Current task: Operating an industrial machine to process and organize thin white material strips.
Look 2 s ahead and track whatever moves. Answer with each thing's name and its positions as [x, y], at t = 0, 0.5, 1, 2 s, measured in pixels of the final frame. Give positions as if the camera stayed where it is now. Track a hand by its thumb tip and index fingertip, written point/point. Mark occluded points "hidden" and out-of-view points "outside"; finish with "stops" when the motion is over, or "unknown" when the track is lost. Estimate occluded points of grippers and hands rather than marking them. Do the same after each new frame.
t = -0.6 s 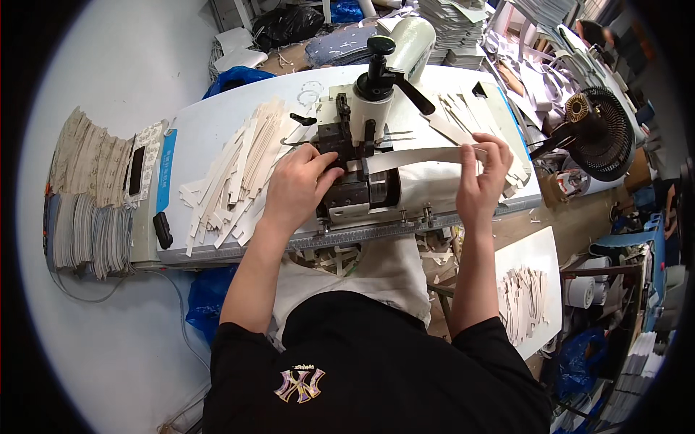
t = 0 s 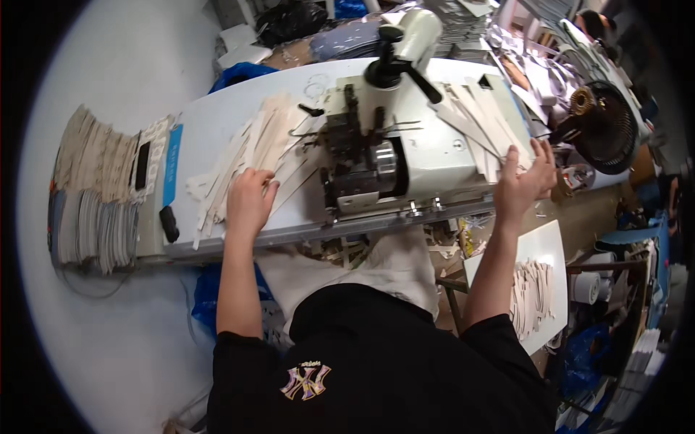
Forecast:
thin white material strip: [293, 182] [293, 179] [285, 170] [380, 153]
left hand: [277, 184]/[270, 176] [292, 188]/[282, 177] [285, 176]/[281, 170] [353, 170]/[346, 151]
right hand: [518, 149]/[532, 141] [406, 131]/[413, 117] [407, 135]/[410, 124] [405, 147]/[413, 140]

